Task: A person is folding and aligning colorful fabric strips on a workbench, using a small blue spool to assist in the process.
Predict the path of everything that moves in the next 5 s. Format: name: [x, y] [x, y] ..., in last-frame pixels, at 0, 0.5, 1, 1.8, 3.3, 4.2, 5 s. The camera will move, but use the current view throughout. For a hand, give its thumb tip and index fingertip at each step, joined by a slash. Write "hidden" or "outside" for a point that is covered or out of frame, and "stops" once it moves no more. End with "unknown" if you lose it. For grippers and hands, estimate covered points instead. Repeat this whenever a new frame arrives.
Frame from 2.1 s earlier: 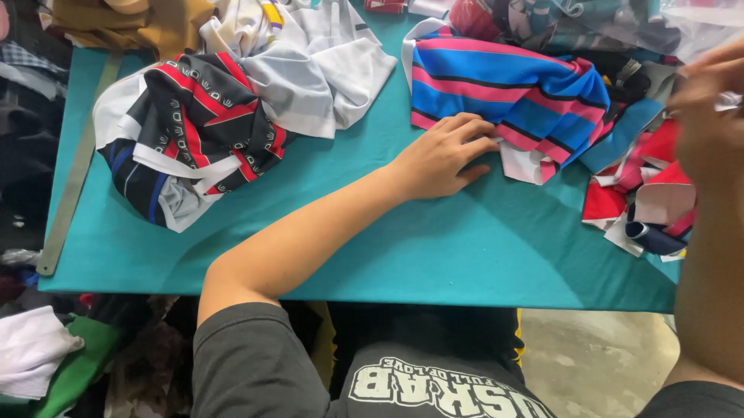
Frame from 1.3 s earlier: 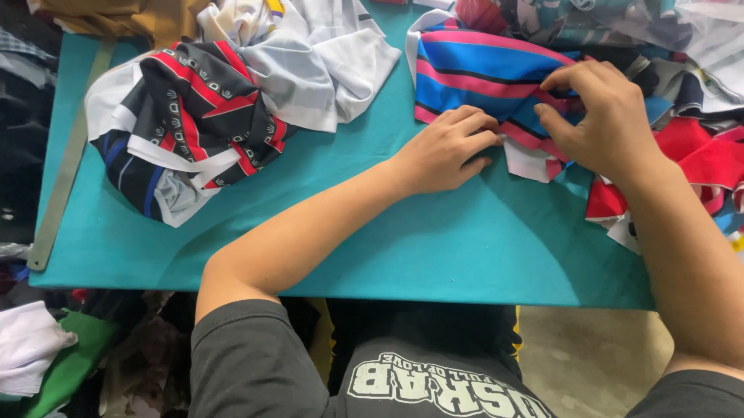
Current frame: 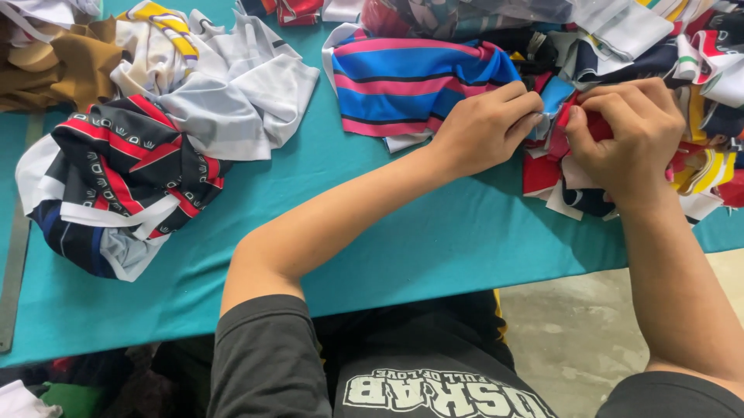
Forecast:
blue and pink fabric strip with white ends: [553, 100] [404, 181] [284, 199] [285, 180] [279, 196] [248, 197] [249, 185]
large blue, pink and black striped cloth: [423, 85] [423, 85] [423, 85] [392, 85] [301, 120] stops
left hand: [538, 117]/[536, 114] [390, 135]/[390, 145] [319, 150]/[316, 144] [334, 169]/[330, 160] [342, 180]/[344, 178] [310, 144]/[300, 99] [350, 199]/[362, 151]
right hand: [579, 104]/[584, 112] [567, 101]/[576, 102] [366, 194]/[346, 155] [433, 68]/[410, 63] [368, 171]/[350, 161] [367, 162]/[371, 164] [351, 180]/[352, 178]

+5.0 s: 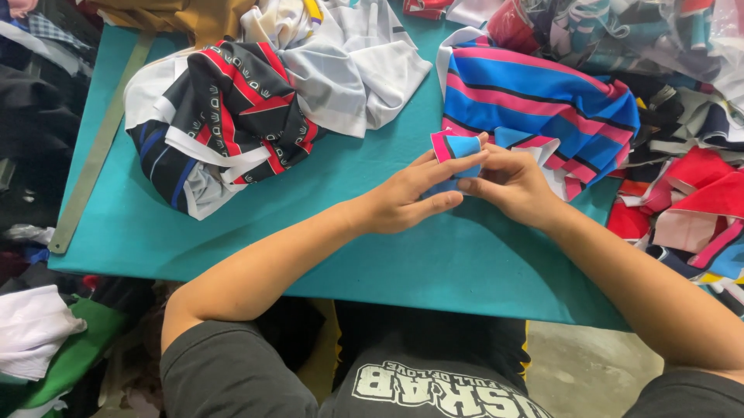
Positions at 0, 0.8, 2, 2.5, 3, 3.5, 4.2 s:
blue and pink fabric strip with white ends: [459, 157] [452, 176] [528, 102] [456, 100] [464, 97] [428, 156] [434, 118]
left hand: [460, 196]/[485, 153] [433, 169]/[463, 142] [457, 236]/[470, 242] [444, 153]/[421, 126] [435, 150]/[418, 99] [378, 110]/[441, 115] [406, 80]/[422, 73]
right hand: [454, 179]/[454, 177] [457, 204]/[457, 206] [647, 13]/[580, 56] [482, 119]/[465, 126] [470, 97]/[460, 104] [427, 168]/[417, 180] [469, 190]/[467, 200]

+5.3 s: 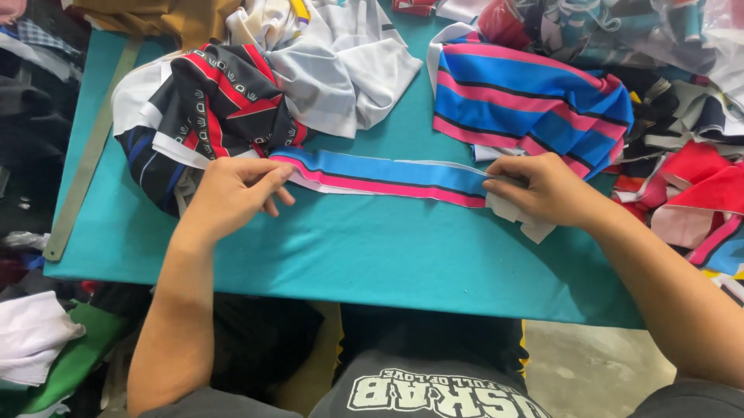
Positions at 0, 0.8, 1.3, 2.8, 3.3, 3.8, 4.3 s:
blue and pink fabric strip with white ends: [389, 178] [370, 177] [408, 173] [360, 173] stops
left hand: [284, 172]/[298, 175] [466, 193]/[456, 192] [413, 177]/[427, 153] [452, 164]/[455, 156] [468, 174]/[472, 169] [470, 180]/[462, 170] [475, 183]/[466, 166]
right hand: [489, 184]/[485, 186] [486, 199]/[484, 194] [486, 189]/[482, 190] [511, 150]/[511, 140] [481, 177]/[474, 169] [470, 179]/[461, 177] [492, 167]/[488, 167]

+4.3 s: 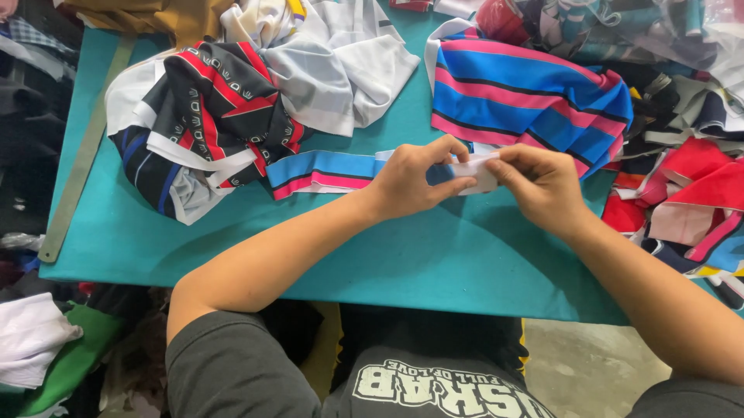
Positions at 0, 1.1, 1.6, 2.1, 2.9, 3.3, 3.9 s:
blue and pink fabric strip with white ends: [360, 172] [360, 172] [467, 148] [476, 141] [487, 142] stops
left hand: [472, 179]/[462, 162] [469, 172]/[465, 166] [457, 164]/[436, 169] [346, 198]/[316, 204] [340, 188]/[339, 187] [327, 183]/[327, 185] [341, 178]/[323, 167]
right hand: [489, 163]/[485, 163] [479, 165]/[475, 165] [592, 101]/[584, 97] [643, 73]/[641, 72] [644, 84]/[643, 85] [632, 94]/[638, 88] [636, 92]/[649, 86]

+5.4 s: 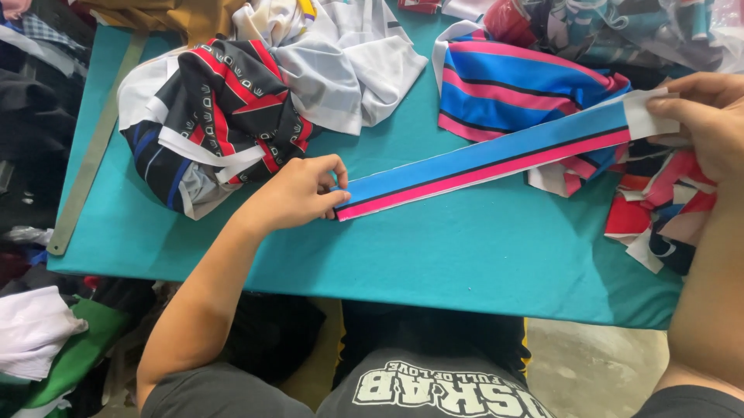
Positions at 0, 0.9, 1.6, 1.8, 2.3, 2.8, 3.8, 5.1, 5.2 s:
blue and pink fabric strip with white ends: [500, 156] [509, 158] [505, 160] [503, 161] [532, 152] [518, 156] [412, 193] [431, 183] [432, 182]
left hand: [347, 198]/[341, 194] [351, 201]/[352, 193] [346, 201]/[344, 184] [378, 178]/[379, 167] [518, 230]/[548, 170] [474, 236]/[488, 213] [402, 182]/[403, 173] [391, 187]/[397, 170] [391, 187]/[398, 172]
right hand: [647, 99]/[652, 96] [662, 103]/[676, 95] [645, 112]/[661, 104] [647, 107]/[657, 104] [649, 103]/[664, 94] [663, 92]/[673, 88] [433, 169]/[428, 165] [474, 170]/[450, 147] [478, 158]/[460, 143]

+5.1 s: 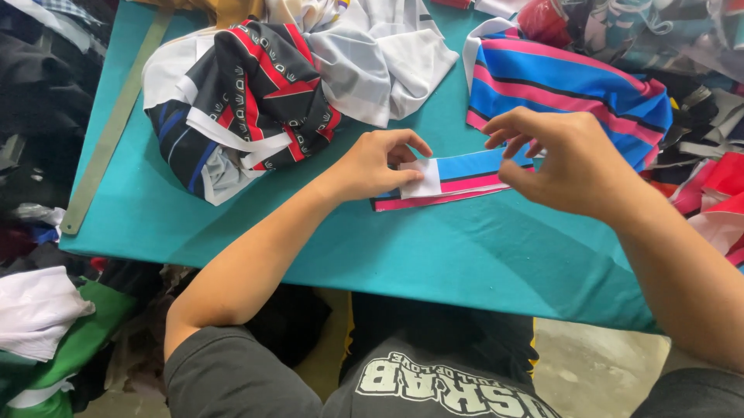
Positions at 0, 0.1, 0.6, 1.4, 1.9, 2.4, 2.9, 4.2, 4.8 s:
blue and pink fabric strip with white ends: [462, 175] [463, 175] [465, 174] [456, 180] [459, 182] [463, 182] [460, 180] [446, 181] [445, 181]
left hand: [420, 177]/[427, 161] [420, 178]/[428, 162] [420, 169]/[426, 159] [426, 166]/[432, 150] [416, 171]/[419, 162] [409, 183]/[411, 181] [406, 183]/[416, 177] [387, 181]/[378, 180] [380, 184]/[368, 186]
right hand: [510, 163]/[488, 139] [515, 152]/[499, 136] [514, 149]/[516, 135] [431, 210]/[425, 157] [470, 196]/[465, 177] [505, 191]/[508, 174] [518, 169]/[507, 157] [502, 168]/[497, 164] [501, 172]/[494, 156]

